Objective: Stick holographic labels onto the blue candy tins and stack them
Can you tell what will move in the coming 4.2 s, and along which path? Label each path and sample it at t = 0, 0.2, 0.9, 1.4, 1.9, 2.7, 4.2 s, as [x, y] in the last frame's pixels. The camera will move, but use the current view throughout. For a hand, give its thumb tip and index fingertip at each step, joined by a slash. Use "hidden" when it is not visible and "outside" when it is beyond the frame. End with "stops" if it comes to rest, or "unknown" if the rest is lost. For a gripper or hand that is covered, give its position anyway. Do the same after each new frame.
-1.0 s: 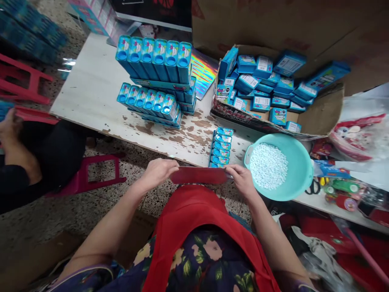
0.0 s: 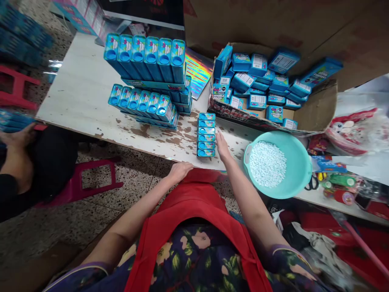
holographic label sheet: [199, 175] [201, 174] [206, 166] [207, 165] [206, 165] [213, 167] [212, 166]
tray of six blue candy tins: [211, 139] [207, 134] [207, 134] [200, 126] stops
left hand: [192, 168]/[193, 169] [189, 166]/[190, 168] [200, 159]/[191, 160] [197, 153]/[192, 157] [196, 155]/[192, 159] [215, 159]/[215, 157] [222, 150]/[220, 153]

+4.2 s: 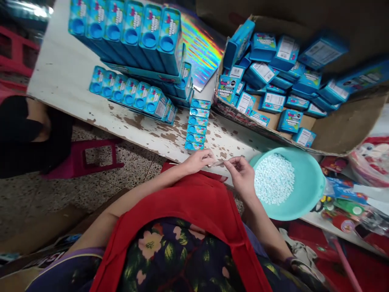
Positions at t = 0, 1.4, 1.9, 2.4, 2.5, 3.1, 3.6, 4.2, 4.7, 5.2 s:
holographic label sheet: [204, 172] [200, 176] [206, 171] [205, 175] [203, 174] [188, 168] [188, 168] [206, 168] [207, 168] [190, 169]
holographic label strip: [218, 162] [190, 145] stops
holographic label strip: hidden hidden hidden [219, 160] [211, 155] [182, 136] [190, 136] stops
left hand: [215, 160]/[213, 163] [197, 164]/[201, 163] [212, 161]/[211, 163] [218, 159]/[222, 158] [212, 157]/[213, 159] [183, 135]/[182, 138] [184, 138]/[183, 138] [209, 162]/[207, 163] [210, 158]/[210, 161] [198, 143]/[199, 144]
right hand: [224, 161]/[227, 163] [222, 148]/[224, 147] [216, 174]/[216, 165] [226, 164]/[230, 166] [221, 157]/[225, 159] [195, 137]/[198, 139] [199, 136]/[207, 135] [219, 170]/[218, 162] [219, 172]/[218, 172] [208, 141]/[211, 143]

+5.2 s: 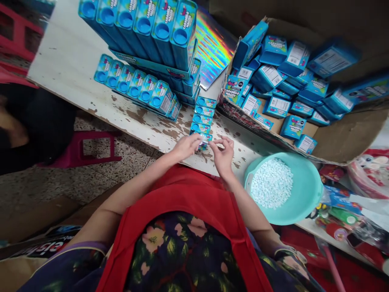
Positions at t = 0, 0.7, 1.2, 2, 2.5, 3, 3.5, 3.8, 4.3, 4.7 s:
holographic label sheet: [196, 170] [196, 170] [206, 167] [202, 175] [187, 162] [187, 162] [187, 162] [199, 172] [203, 169] [202, 172]
tray of six blue candy tins: [202, 122] [202, 122] [202, 122] [202, 122] [202, 122] [202, 125] [203, 133] stops
holographic label strip: [205, 142] [201, 127] [202, 136] stops
holographic label strip: hidden hidden hidden [217, 162] [199, 123] [200, 120] [204, 128] stops
left hand: [201, 142]/[202, 143] [186, 130]/[185, 129] [208, 163]/[206, 166] [213, 160]/[217, 157] [193, 122]/[194, 124] [190, 119]/[192, 114] [194, 132]/[195, 128] [197, 168]/[196, 169] [202, 163]/[200, 165] [199, 163]/[200, 163]
right hand: [212, 141]/[214, 143] [211, 128]/[216, 129] [218, 172]/[218, 164] [222, 165]/[224, 166] [206, 122]/[209, 125] [205, 118]/[216, 116] [210, 129]/[213, 126] [220, 156]/[219, 152] [210, 173]/[206, 167] [216, 169]/[218, 171]

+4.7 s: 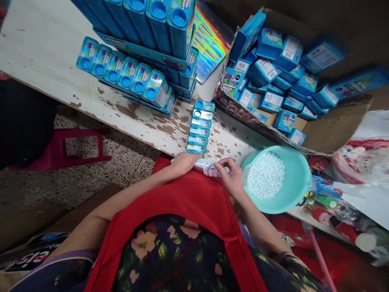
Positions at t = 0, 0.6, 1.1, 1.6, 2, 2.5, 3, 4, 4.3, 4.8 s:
holographic label strip: [207, 164] [198, 122] [201, 112] [202, 113] [202, 113] [202, 113] [202, 113] [202, 113] [202, 113] hidden
holographic label strip: hidden hidden hidden hidden hidden hidden [199, 162] [201, 122] [199, 104] [201, 104]
left hand: [197, 159]/[197, 159] [191, 122]/[192, 121] [191, 114]/[191, 111] [194, 160]/[193, 162] [195, 157]/[195, 162] [195, 157]/[196, 161] [195, 157]/[196, 162] [195, 123]/[196, 123] [190, 102]/[193, 99] [189, 100]/[192, 100]
right hand: [215, 164]/[217, 166] [205, 122]/[207, 124] [208, 112]/[214, 112] [200, 162]/[200, 158] [200, 166]/[200, 163] [200, 166]/[198, 165] [200, 168]/[199, 167] [208, 119]/[210, 122] [209, 101]/[210, 105] [215, 98]/[210, 101]

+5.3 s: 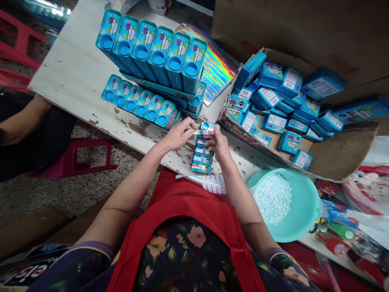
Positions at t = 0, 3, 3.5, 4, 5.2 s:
holographic label sheet: [203, 182] [203, 182] [203, 182] [203, 182] [210, 178]
tray of six blue candy tins: [205, 148] [75, 99] stops
tray of six blue candy tins: [152, 51] [179, 129] [210, 147] [203, 144] [204, 143]
left hand: [193, 130]/[195, 130] [158, 128]/[180, 122] [202, 142]/[207, 144] [191, 152]/[192, 153] [205, 173]/[202, 178]

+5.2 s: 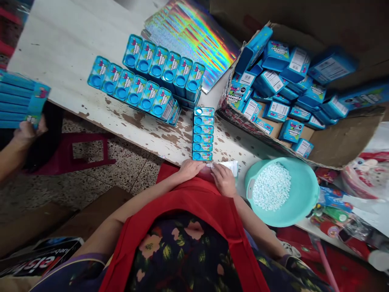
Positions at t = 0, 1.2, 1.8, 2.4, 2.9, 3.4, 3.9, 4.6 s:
left hand: [205, 164]/[202, 169] [192, 154]/[194, 153] [188, 154]/[189, 151] [202, 167]/[201, 171] stops
right hand: [213, 173]/[210, 169] [205, 153]/[206, 155] [210, 152]/[216, 152] [210, 173]/[207, 168] [208, 175]/[207, 166] [207, 174]/[206, 164] [210, 177]/[210, 174] [208, 175]/[207, 170]

